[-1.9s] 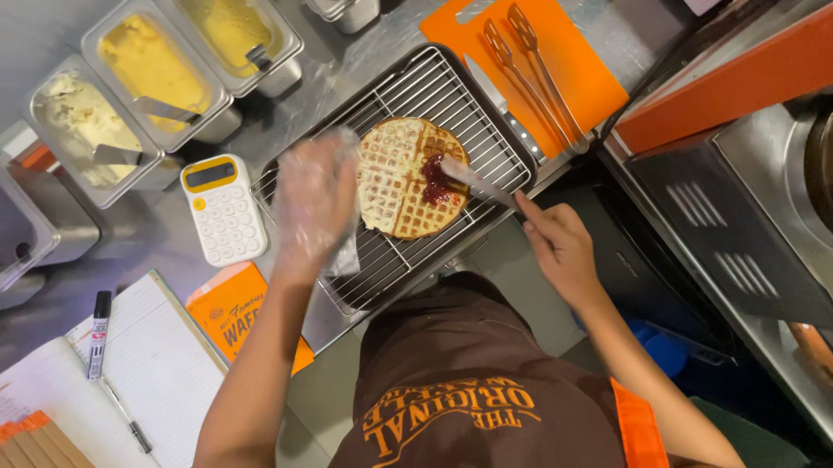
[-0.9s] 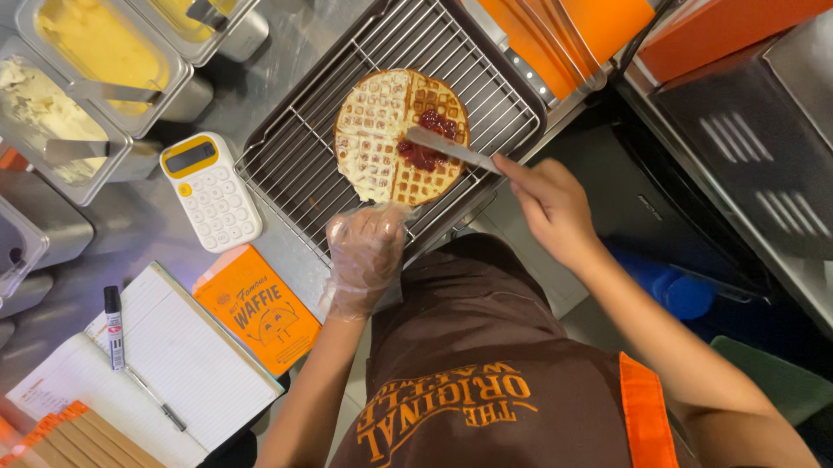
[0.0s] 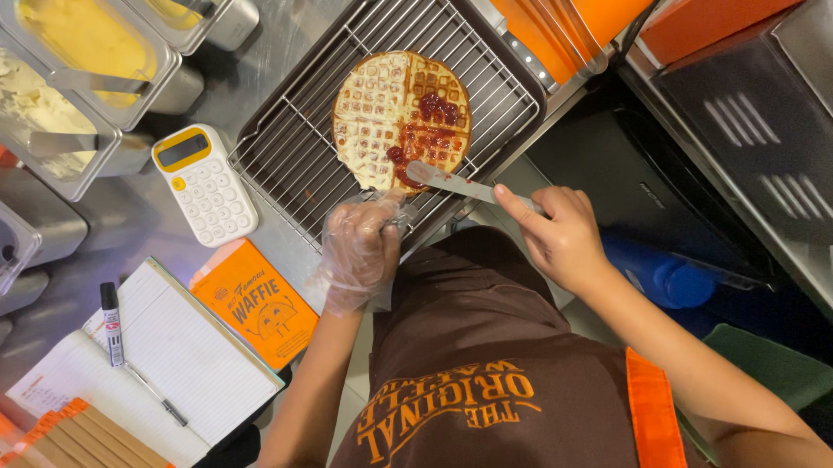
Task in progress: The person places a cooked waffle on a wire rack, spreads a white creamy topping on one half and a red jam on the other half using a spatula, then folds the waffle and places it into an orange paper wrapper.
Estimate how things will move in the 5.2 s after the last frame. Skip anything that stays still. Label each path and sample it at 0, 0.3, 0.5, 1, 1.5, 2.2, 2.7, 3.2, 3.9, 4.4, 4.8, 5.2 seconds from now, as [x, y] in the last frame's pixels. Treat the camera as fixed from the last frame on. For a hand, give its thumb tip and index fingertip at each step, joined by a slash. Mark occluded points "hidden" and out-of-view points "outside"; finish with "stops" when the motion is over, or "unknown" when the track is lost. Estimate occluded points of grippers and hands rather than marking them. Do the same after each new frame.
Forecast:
waffle: [402, 122] [401, 117] [400, 117] [400, 117] [398, 118] [397, 118] [402, 110] [420, 97] [380, 141] [370, 154] stops
metal jam spatula: [458, 185] [484, 174] [482, 174] [448, 158] [443, 162] [473, 159] [495, 139] [504, 153] [473, 185] [437, 142] [422, 108] [443, 126]
left hand: [388, 220]/[388, 212] [389, 219]/[391, 202] [389, 219]/[391, 202] [387, 221]/[389, 200] [387, 225]/[387, 202] [387, 224]/[386, 199] [385, 226]/[387, 198] [357, 197]/[359, 179] [402, 73]/[397, 66] [379, 86]/[378, 76] [376, 85]/[373, 77] [369, 83]/[375, 76]
right hand: [523, 219]/[494, 191] [544, 214]/[514, 184] [551, 212]/[524, 181] [510, 189]/[487, 164] [512, 184]/[485, 162] [543, 186]/[510, 164] [551, 183]/[529, 158] [558, 197]/[543, 170] [534, 218]/[514, 193] [513, 154]/[478, 134] [493, 129]/[455, 109] [523, 137]/[484, 122]

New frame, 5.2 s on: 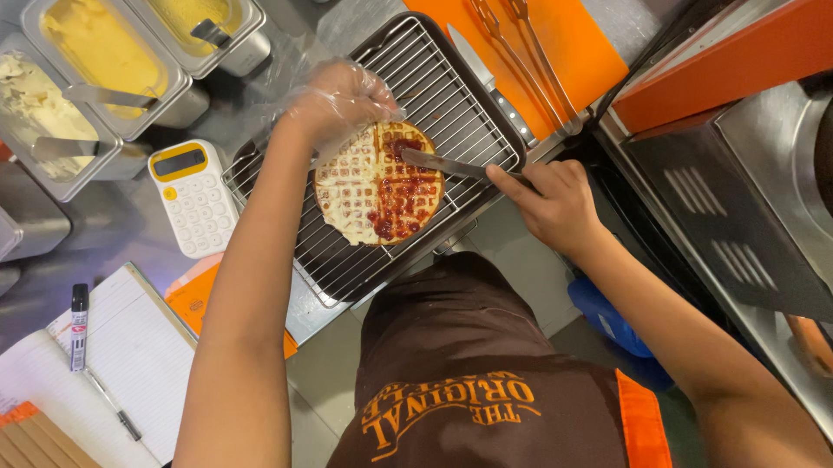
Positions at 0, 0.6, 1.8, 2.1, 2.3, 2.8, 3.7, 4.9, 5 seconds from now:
waffle: [379, 182] [400, 182] [371, 192] [366, 192] [371, 197] [375, 205] [383, 208] stops
metal jam spatula: [450, 165] [448, 146] [439, 186] [429, 178] [443, 189] [465, 214] [438, 250] [460, 256] [464, 250]
left hand: [386, 118]/[391, 113] [384, 124]/[380, 103] [376, 124]/[372, 109] [375, 122]/[375, 114] [384, 132]/[386, 131] [393, 141]/[388, 136] stops
right hand: [521, 184]/[489, 166] [514, 176]/[485, 152] [502, 208]/[479, 185] [501, 206]/[463, 181] [513, 218]/[476, 192] [541, 247]/[504, 219] [514, 268]/[479, 251] [533, 284]/[495, 263] [539, 279]/[502, 257]

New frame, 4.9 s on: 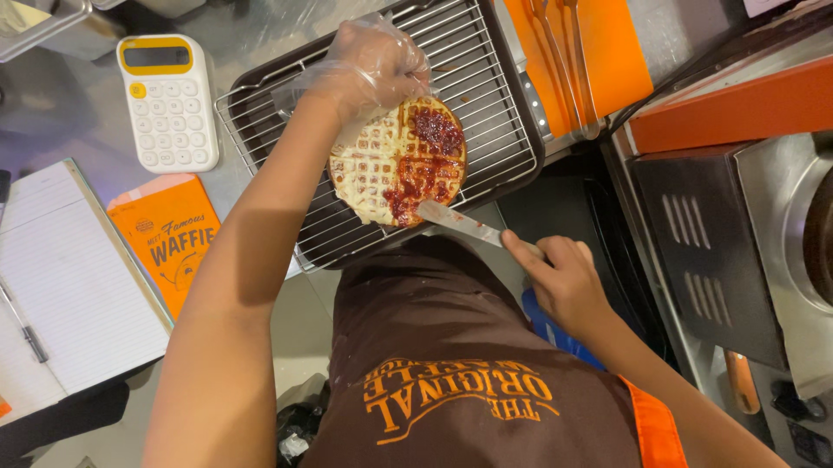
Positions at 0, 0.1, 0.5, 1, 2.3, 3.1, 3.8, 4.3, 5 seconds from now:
metal jam spatula: [466, 225] [472, 221] [454, 207] [451, 132] [478, 127] [507, 130] [501, 153] [468, 123] [505, 129]
left hand: [423, 93]/[419, 85] [424, 93]/[420, 85] [421, 91]/[423, 82] [422, 97]/[419, 87] [419, 57]/[424, 62] [424, 75]/[424, 80] [418, 73]/[426, 77] [423, 61]/[429, 74] [414, 61]/[424, 72]
right hand: [531, 266]/[503, 238] [537, 262]/[511, 234] [522, 241]/[497, 218] [524, 163]/[493, 137] [546, 166]/[514, 137] [573, 169]/[553, 134] [556, 194]/[541, 161] [525, 167]/[507, 133] [564, 169]/[544, 134]

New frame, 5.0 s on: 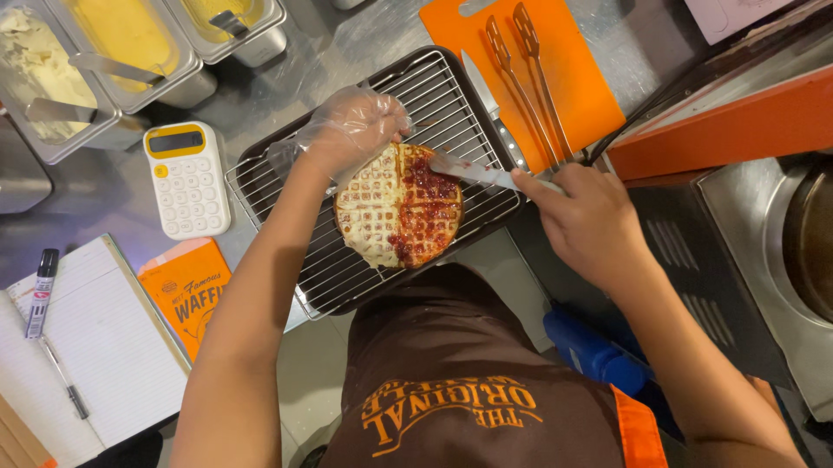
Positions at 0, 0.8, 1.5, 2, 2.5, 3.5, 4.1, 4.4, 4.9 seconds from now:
waffle: [398, 205] [396, 204] [397, 207] [422, 200] [422, 197] [430, 205] [430, 200] [392, 172] [392, 172]
metal jam spatula: [479, 174] [471, 162] [509, 217] [509, 218] [505, 217] [547, 199] [312, 143] outside hidden
left hand: [395, 121]/[405, 128] [392, 119]/[403, 127] [318, 191]/[333, 195] [380, 184]/[398, 162] [390, 200]/[381, 151] [442, 196]/[419, 140] [448, 248]/[423, 172] [271, 341]/[274, 304] outside/[11, 327]
right hand: [539, 205]/[515, 175] [524, 170]/[515, 167] [559, 235]/[541, 240] [556, 238]/[539, 243] [553, 239]/[536, 240] [594, 231]/[572, 231] [396, 184]/[373, 170] outside outside

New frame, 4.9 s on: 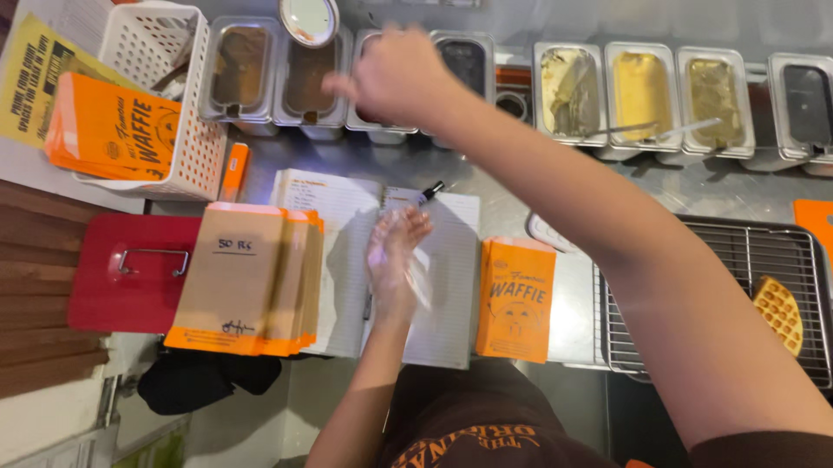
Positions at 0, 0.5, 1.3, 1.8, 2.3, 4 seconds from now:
clear plastic container lid: hidden hidden [395, 68] [414, 91] stops
left hand: [400, 220]/[408, 209] [388, 143]/[381, 135] [392, 145]/[382, 139] [448, 229]/[491, 209] [656, 332]/[685, 319] [536, 37]/[556, 3]

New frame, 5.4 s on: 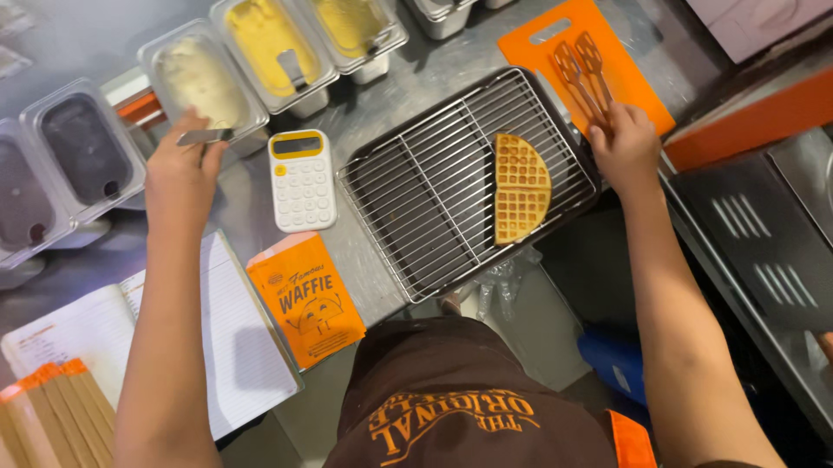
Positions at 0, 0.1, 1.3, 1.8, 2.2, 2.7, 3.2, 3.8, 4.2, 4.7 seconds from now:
metal tongs: [588, 85] [582, 82] [517, 170] [330, 307] [317, 277] [318, 253] [455, 286] [520, 329] [542, 352] [563, 373]
orange paper wrapper: [306, 300] [306, 300] [272, 308] [276, 307] [275, 310] [117, 314] [264, 385] [433, 317] [628, 328] [637, 274]
clear plastic container lid: [200, 83] [197, 89] [207, 106] stops
left hand: [221, 145]/[208, 128] [208, 157]/[189, 137] [264, 282]/[249, 282] [258, 276]/[251, 275] [249, 270]/[250, 276] [114, 294]/[84, 288] [308, 239]/[303, 206] [455, 261]/[481, 231] [536, 374]/[537, 249] [481, 316]/[453, 202]
right hand: [596, 129]/[611, 104] [596, 128]/[611, 103] [545, 228]/[548, 204] [384, 327]/[373, 313] [353, 304]/[341, 300] [374, 295]/[358, 276] [519, 309]/[507, 296] [536, 334]/[535, 313] [534, 355]/[513, 349] [525, 346]/[499, 348]

